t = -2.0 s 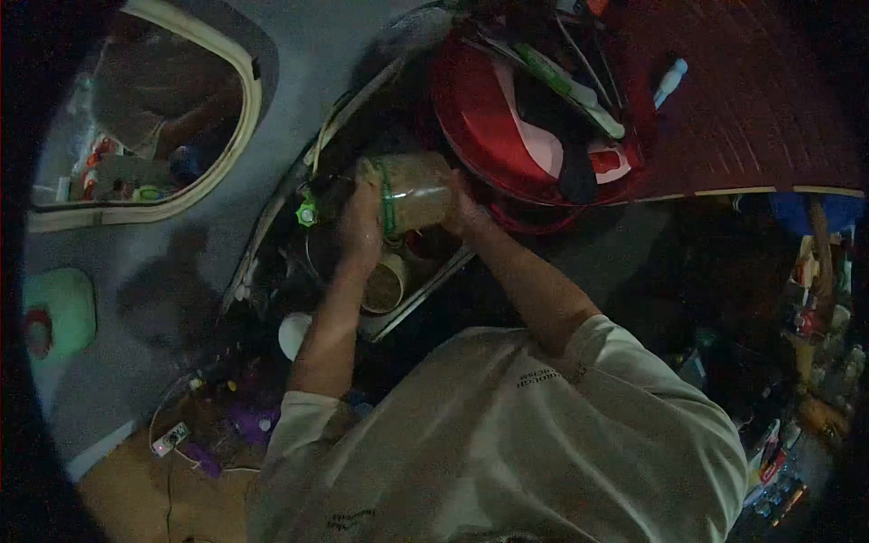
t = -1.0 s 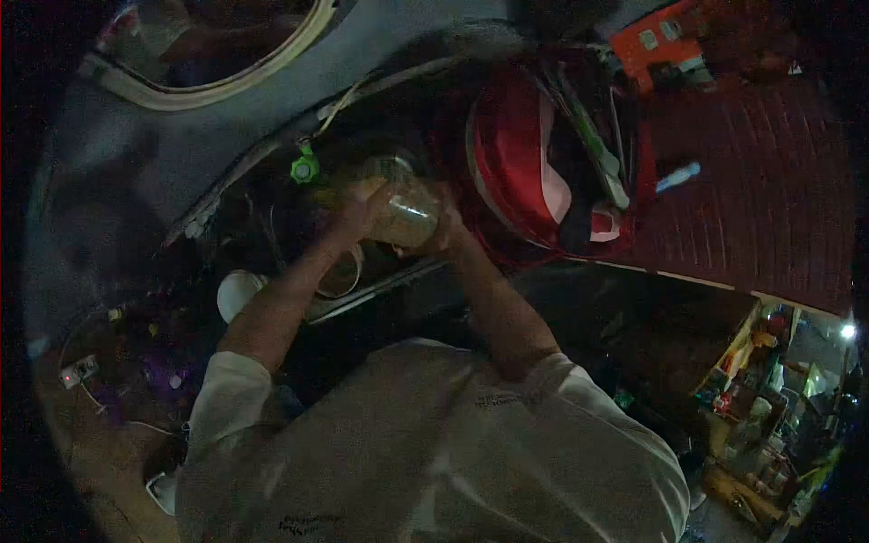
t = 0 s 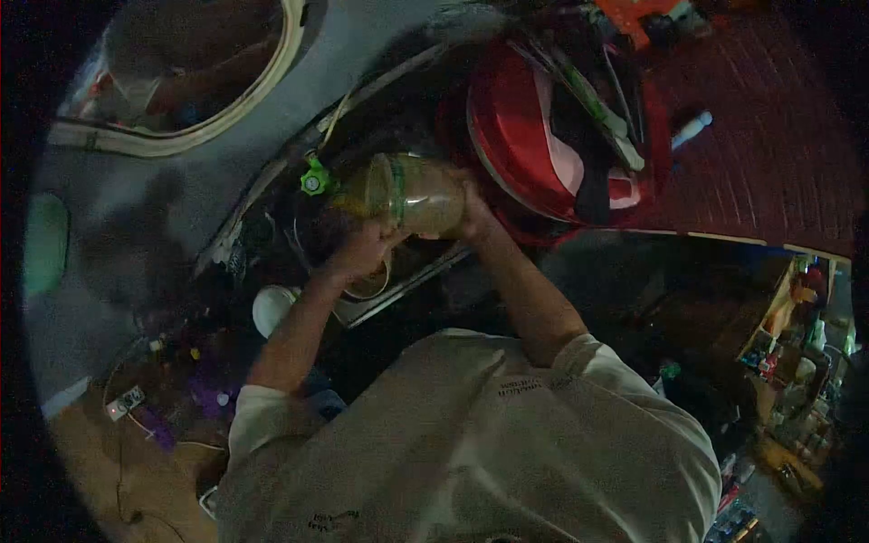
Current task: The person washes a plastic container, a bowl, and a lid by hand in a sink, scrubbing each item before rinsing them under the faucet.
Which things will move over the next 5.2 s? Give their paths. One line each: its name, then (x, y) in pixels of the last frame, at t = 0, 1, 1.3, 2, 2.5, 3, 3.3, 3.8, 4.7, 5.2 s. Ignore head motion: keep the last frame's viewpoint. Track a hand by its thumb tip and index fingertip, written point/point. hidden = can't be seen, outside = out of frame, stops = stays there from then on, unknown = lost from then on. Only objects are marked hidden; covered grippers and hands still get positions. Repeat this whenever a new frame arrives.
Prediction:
left hand: (408, 230)/(396, 219) (424, 239)/(415, 208) (404, 192)/(410, 182) (406, 195)/(400, 179) (402, 194)/(405, 187) (398, 181)/(404, 181) (379, 187)/(387, 183) (395, 194)/(387, 195) (420, 213)/(408, 194) (396, 200)/(402, 199)
right hand: (459, 167)/(418, 178) (459, 161)/(432, 165) (453, 161)/(426, 161) (442, 175)/(413, 183) (458, 175)/(422, 187) (438, 170)/(408, 184) (458, 163)/(427, 174) (442, 173)/(413, 174) (445, 178)/(412, 179) (428, 181)/(436, 183)

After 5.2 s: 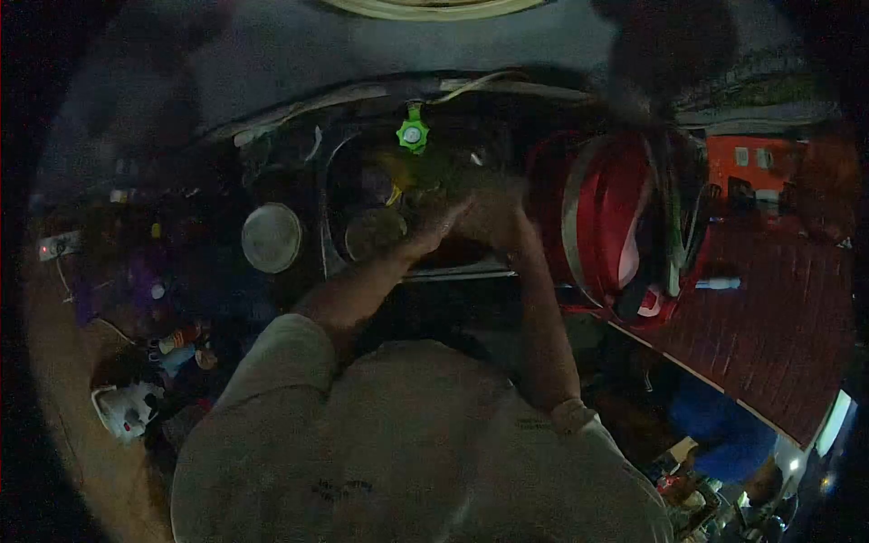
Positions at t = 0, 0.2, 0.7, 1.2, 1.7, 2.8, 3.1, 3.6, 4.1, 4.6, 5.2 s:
clear plastic jar with green band: (482, 206) (485, 198) (480, 217) (482, 237) (449, 241) (468, 238) (473, 220) (493, 212) (501, 213) (483, 198) (477, 194)
left hand: (473, 201)/(469, 200) (482, 206)/(469, 195) (480, 246)/(482, 222) (431, 272)/(445, 257) (277, 233)/(269, 224) (489, 234)/(489, 221) (492, 214)/(492, 200) (498, 205)/(495, 190) (511, 204)/(511, 188) (500, 191)/(498, 174) (460, 207)/(457, 190)
right hand: (511, 203)/(506, 204) (524, 195)/(514, 196) (531, 208)/(500, 196) (529, 220)/(497, 203) (491, 221)/(459, 213) (513, 223)/(493, 208) (515, 223)/(495, 205) (542, 229)/(515, 208) (578, 246)/(541, 220) (544, 225)/(513, 202) (526, 197)/(504, 186)

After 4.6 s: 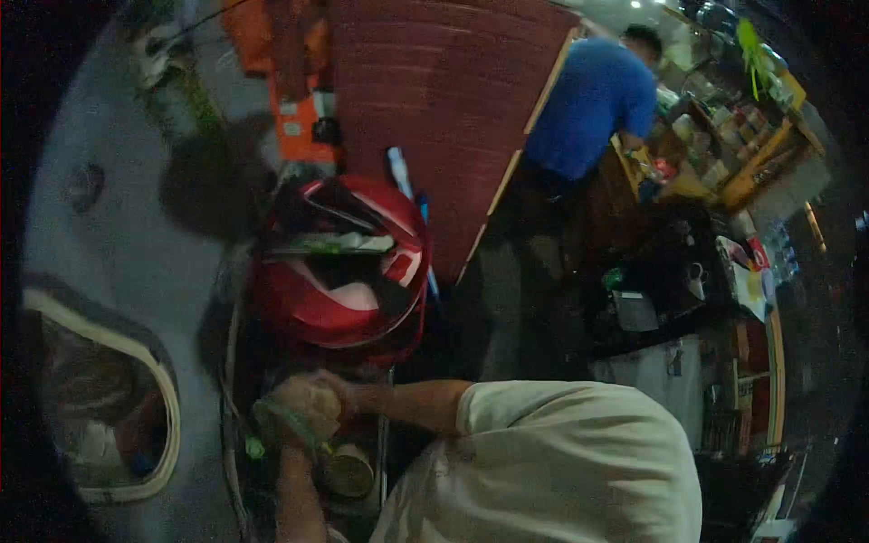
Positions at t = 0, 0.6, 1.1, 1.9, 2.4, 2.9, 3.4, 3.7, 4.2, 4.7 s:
clear plastic jar with green band: (297, 414) (306, 408) (314, 416) (332, 409) (322, 432) (318, 429) (310, 395) (319, 419) (329, 432) (340, 431)
small yellow-green sponge: hidden hidden hidden hidden hidden (284, 495) (297, 479) (305, 469) (321, 450) hidden
left hand: (299, 395)/(290, 389) (310, 425)/(300, 421) (329, 428)/(321, 430) (298, 446)/(303, 434) (325, 539)/(318, 538) (285, 494)/(279, 492) (307, 469)/(308, 462) (284, 465)/(287, 452) (327, 442)/(315, 434) (326, 431)/(313, 422)
right hand: (312, 380)/(298, 396) (294, 387)/(297, 389) (309, 427)/(296, 417) (321, 388)/(315, 403) (292, 405)/(294, 416) (308, 408)/(301, 420) (310, 383)/(300, 399) (312, 408)/(308, 427) (306, 390)/(302, 411) (314, 391)/(305, 407)

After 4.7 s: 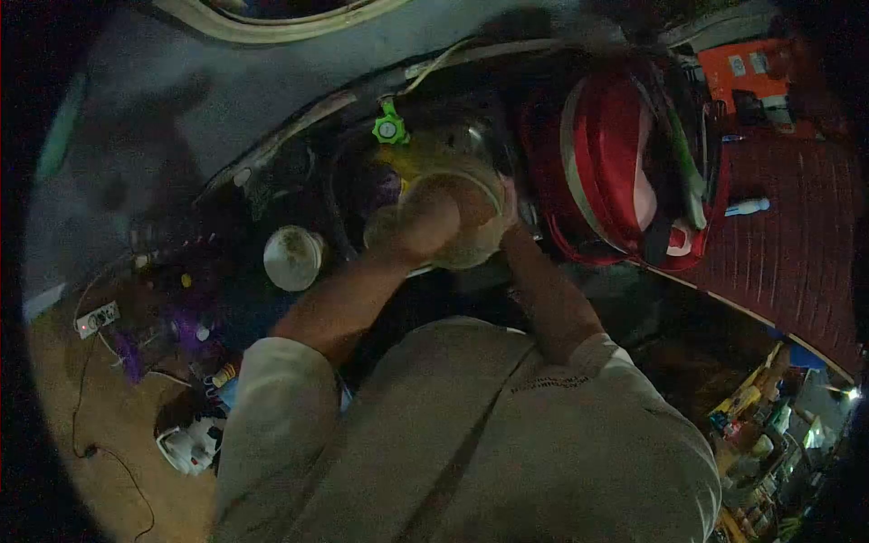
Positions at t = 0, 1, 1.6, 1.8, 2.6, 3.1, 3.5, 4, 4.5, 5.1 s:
clear plastic jar with green band: (454, 214) (389, 202) (367, 173) stops
small yellowish plastic bowl: (386, 232) hidden (398, 236) (419, 217) (484, 197) (465, 214) stops
round purple lid: (380, 190) hidden hidden hidden hidden (374, 240) (396, 233) (409, 207) (408, 209) (417, 198)
small yellow-green sponge: hidden hidden hidden hidden (297, 249) (300, 246) (281, 254) (402, 188) (400, 183) (396, 178)
left hand: (455, 205)/(455, 183) (413, 231)/(402, 211) (382, 192)/(380, 185) (344, 203)/(340, 197) (304, 254)/(299, 259) (313, 255)/(303, 247) (296, 243)/(285, 236) (406, 207)/(407, 187) (406, 193)/(409, 173) (409, 182)/(405, 164)
right hand: (500, 173)/(472, 167) (469, 226)/(449, 219) (423, 251)/(419, 242) (444, 220)/(450, 207) (506, 212)/(523, 208) (336, 240)/(341, 231) (404, 231)/(400, 221) (424, 207)/(411, 195) (417, 190)/(409, 186) (433, 197)/(427, 195)

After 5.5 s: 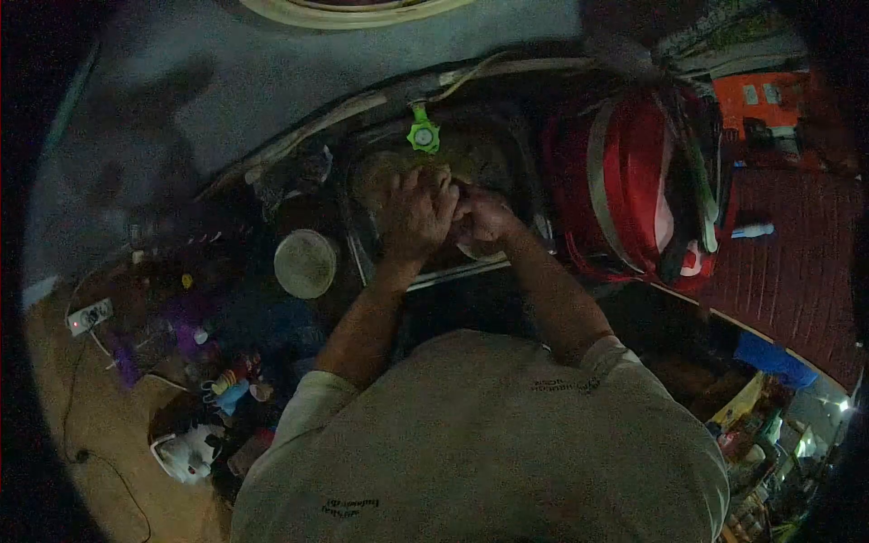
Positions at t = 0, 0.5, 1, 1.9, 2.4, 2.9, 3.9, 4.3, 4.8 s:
round purple lid: (443, 212) (441, 209) (455, 222) (510, 234) (520, 228) (504, 203) (461, 207) (427, 221) (436, 218)
small yellow-green sponge: (439, 179) (432, 170) (466, 183) (540, 198) (546, 200) (472, 186) (293, 248) (299, 250) (413, 202)
left hand: (454, 195)/(449, 174) (444, 184)/(446, 177) (459, 187)/(463, 183) (527, 196)/(538, 190) (537, 203)/(548, 199) (474, 182)/(471, 187) (305, 247)/(302, 243) (321, 244)/(315, 244) (436, 206)/(432, 198)
right hand: (457, 208)/(444, 206) (452, 237)/(442, 233) (476, 219)/(462, 207) (533, 217)/(521, 204) (536, 231)/(524, 215) (513, 213)/(504, 202) (491, 199)/(476, 193) (458, 206)/(438, 203) (447, 213)/(443, 203)

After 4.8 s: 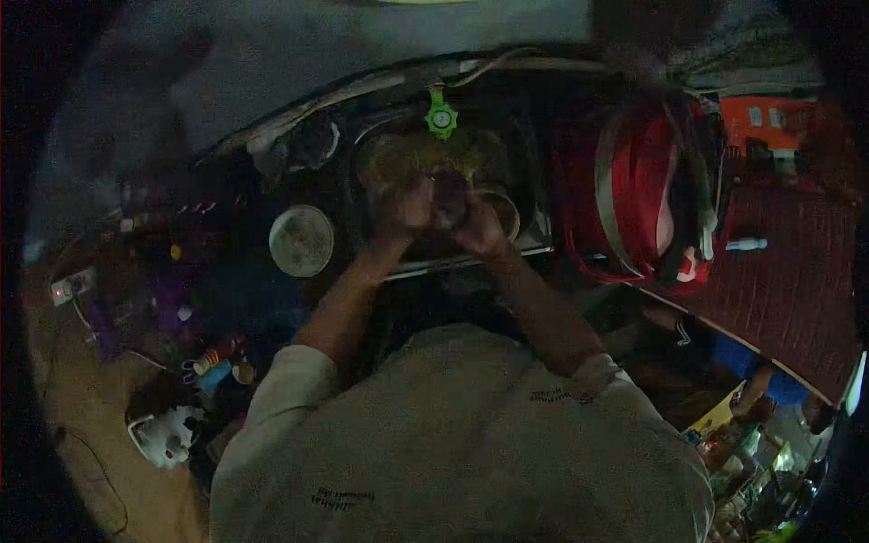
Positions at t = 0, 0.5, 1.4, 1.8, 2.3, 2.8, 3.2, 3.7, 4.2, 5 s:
round purple lid: (441, 204) (448, 191) (465, 189) (447, 193) (444, 194) (450, 177) (452, 183) (444, 179) (427, 190) (432, 207)
small yellow-green sponge: (421, 185) (430, 184) (447, 182) (447, 184) (447, 187) (448, 190) hidden hidden hidden hidden
left hand: (444, 191)/(440, 182) (458, 188)/(457, 178) (447, 186)/(448, 171) (460, 199)/(463, 189) (450, 186)/(455, 176) (457, 177)/(455, 168) (478, 167)/(472, 161) (457, 176)/(452, 162) (422, 202)/(406, 196) (366, 204)/(355, 216)
right hand: (453, 199)/(448, 190) (469, 185)/(445, 184) (494, 207)/(479, 175) (463, 194)/(456, 189) (454, 213)/(464, 180) (470, 174)/(456, 167) (469, 184)/(460, 176) (456, 179)/(450, 175) (438, 190)/(430, 183) (438, 220)/(434, 204)

